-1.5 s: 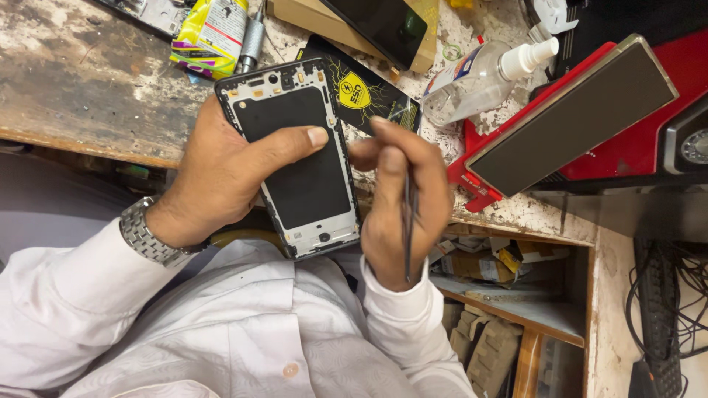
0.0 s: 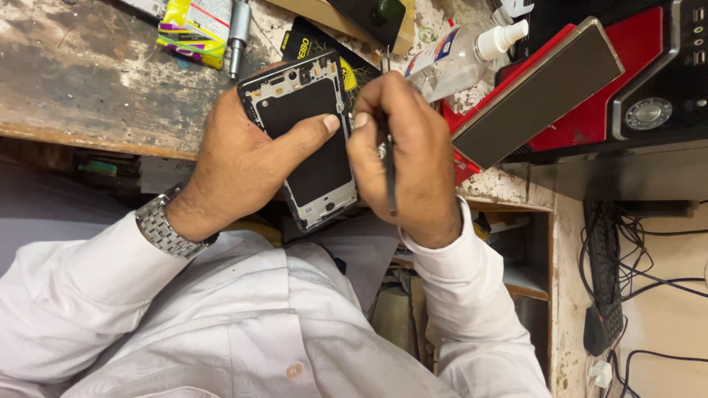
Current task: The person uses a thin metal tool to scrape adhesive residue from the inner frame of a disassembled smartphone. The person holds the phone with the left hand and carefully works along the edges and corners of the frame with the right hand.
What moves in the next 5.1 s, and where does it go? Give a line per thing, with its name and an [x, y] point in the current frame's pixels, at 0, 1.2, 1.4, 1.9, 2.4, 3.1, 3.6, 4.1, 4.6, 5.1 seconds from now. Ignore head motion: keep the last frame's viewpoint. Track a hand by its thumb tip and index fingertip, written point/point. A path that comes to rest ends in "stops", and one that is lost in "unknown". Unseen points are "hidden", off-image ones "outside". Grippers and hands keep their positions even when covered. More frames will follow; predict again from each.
disassembled smartphone frame: [303, 140] [300, 142] [301, 140] [301, 138] [300, 142] [300, 145] [299, 149] stops
black metal tweezers: [388, 138] [409, 175] [411, 169] [404, 165] [406, 171] [409, 160] [411, 156] stops
left hand: [329, 125]/[332, 105] [312, 111]/[316, 90] [316, 110]/[317, 89] [315, 111]/[316, 84] [316, 113]/[315, 89] [321, 118]/[324, 94] [317, 123]/[320, 96] stops
right hand: [365, 121]/[369, 116] [370, 151]/[378, 141] [367, 141]/[376, 138] [364, 136]/[372, 136] [363, 140]/[373, 139] [367, 142]/[378, 142] [372, 141]/[384, 138] stops

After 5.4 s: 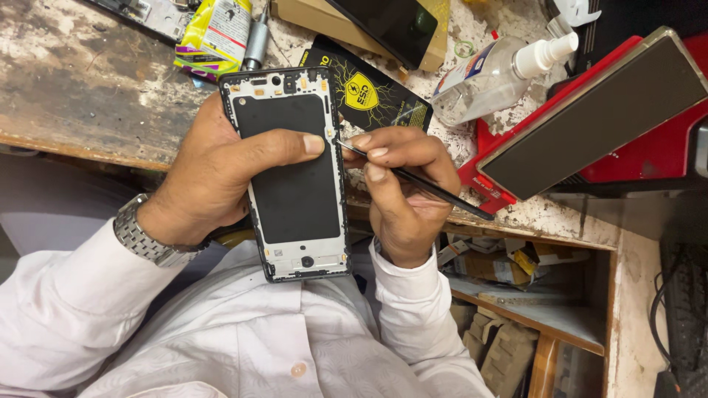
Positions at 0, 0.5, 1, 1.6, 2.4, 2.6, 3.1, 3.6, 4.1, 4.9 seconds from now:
disassembled smartphone frame: [288, 174] [286, 175] [291, 171] [289, 160] [289, 159] [285, 156] [287, 154] [286, 142] [275, 123] [281, 123]
black metal tweezers: [414, 180] [412, 182] [425, 176] [338, 171] [404, 191] [437, 186] [439, 201] [392, 216] [385, 213] [425, 189]
left hand: [308, 145]/[311, 117] [310, 145]/[313, 120] [316, 148]/[319, 124] [311, 134]/[319, 121] [308, 133]/[312, 110] [296, 125]/[299, 96] [290, 114]/[295, 90] [300, 118]/[306, 85] [301, 145]/[315, 109] [302, 137]/[307, 107]
right hand: [373, 164]/[383, 165] [366, 165]/[377, 168] [389, 155]/[400, 150] [331, 128]/[342, 123] [389, 150]/[390, 153] [430, 145]/[423, 159] [437, 162]/[397, 135] [352, 195]/[360, 171] [341, 176]/[353, 155] [412, 133]/[411, 155]

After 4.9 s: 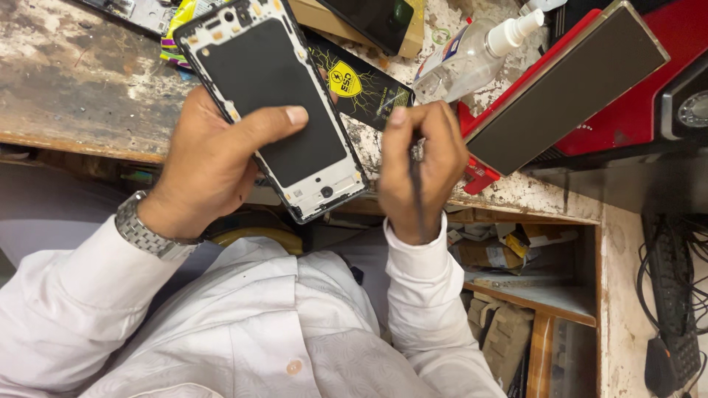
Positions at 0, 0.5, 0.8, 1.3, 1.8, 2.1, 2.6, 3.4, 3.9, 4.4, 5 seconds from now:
disassembled smartphone frame: [272, 105] [271, 101] [272, 99] [274, 95] [270, 94] [274, 100] [272, 98] [276, 105] [279, 112] [281, 115] [289, 123]
black metal tweezers: [416, 166] [431, 183] [396, 197] [390, 195] [392, 197] [385, 185] [393, 201] [381, 179] [379, 158] [425, 178] [394, 119]
left hand: [294, 117]/[296, 88] [281, 95]/[285, 69] [287, 99]/[288, 72] [296, 103]/[299, 74] [296, 102]/[299, 76] [296, 108]/[301, 83] [294, 107]/[303, 81] [300, 123]/[308, 91] [303, 127]/[309, 94] [302, 130]/[310, 93] [309, 142]/[321, 98]
right hand: [400, 112]/[400, 135] [410, 157]/[425, 135] [367, 170]/[377, 161] [360, 153]/[370, 148] [361, 155]/[370, 157] [355, 147]/[365, 143] [362, 160]/[373, 156] [351, 138]/[364, 133] [348, 122]/[359, 124] [403, 130]/[399, 109] [345, 82]/[340, 77]

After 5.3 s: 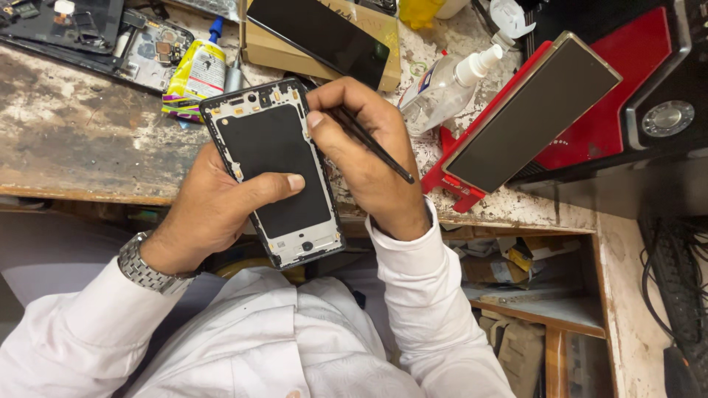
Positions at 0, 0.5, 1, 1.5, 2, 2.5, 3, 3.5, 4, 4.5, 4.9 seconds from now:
black metal tweezers: [356, 130] [354, 124] [367, 127] [385, 127] [370, 180] [369, 170] [361, 167] [368, 173] [365, 166] stops
right hand: [313, 118]/[306, 115] [310, 112]/[307, 117] [326, 113]/[311, 112] [361, 94]/[331, 88] [338, 151]/[354, 151] [332, 137]/[354, 140] [325, 130]/[346, 135] [333, 134]/[351, 144] [331, 132]/[349, 133] [327, 130]/[345, 138] [328, 128]/[344, 135]

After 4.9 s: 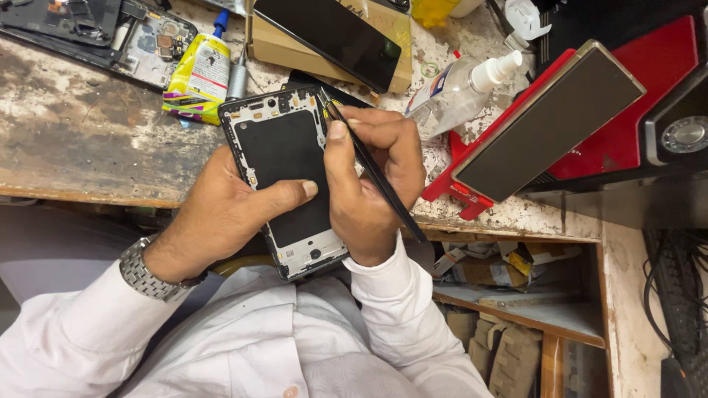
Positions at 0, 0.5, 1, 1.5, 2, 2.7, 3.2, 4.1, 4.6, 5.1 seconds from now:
black metal tweezers: [373, 168] [400, 148] [373, 150] [350, 142] [404, 131] [378, 157] [381, 160] [371, 169] [369, 169] [370, 157]
left hand: [307, 191]/[314, 153] [310, 190]/[317, 158] [310, 190]/[319, 160] [310, 193]/[323, 163] [309, 193]/[318, 163] [292, 184]/[307, 141] [302, 188]/[314, 150] stops
right hand: [340, 131]/[355, 139] [385, 104]/[363, 91] [327, 103]/[330, 101] [334, 104]/[341, 105] [377, 89]/[380, 105] [352, 134]/[365, 110] [355, 128]/[371, 132] [343, 135]/[363, 139] stops

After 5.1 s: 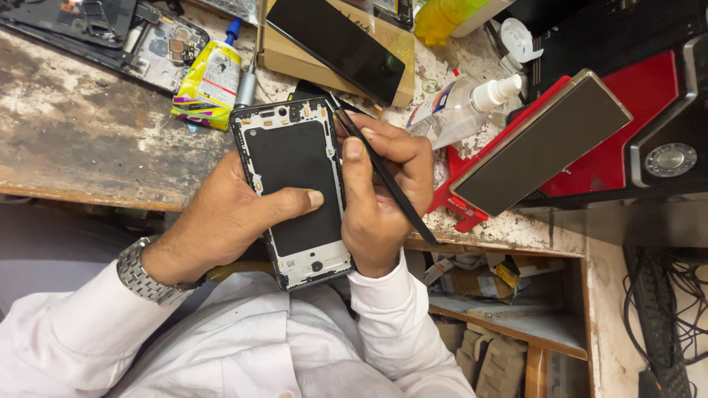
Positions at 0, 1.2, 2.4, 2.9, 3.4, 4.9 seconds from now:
disassembled smartphone frame: [294, 193] [284, 199] [295, 202] [293, 200] [294, 202] [300, 210]
black metal tweezers: [382, 169] [418, 158] [381, 185] [380, 175] [382, 180] [383, 232]
left hand: [313, 200]/[322, 160] [293, 191]/[312, 154] [310, 199]/[323, 154] [308, 201]/[320, 159] [309, 203]/[325, 164] [310, 212]/[321, 185]
right hand: [356, 145]/[371, 150] [403, 132]/[411, 107] [350, 153]/[360, 145] [350, 146]/[355, 144] [355, 148]/[360, 149] [357, 224]/[354, 202]

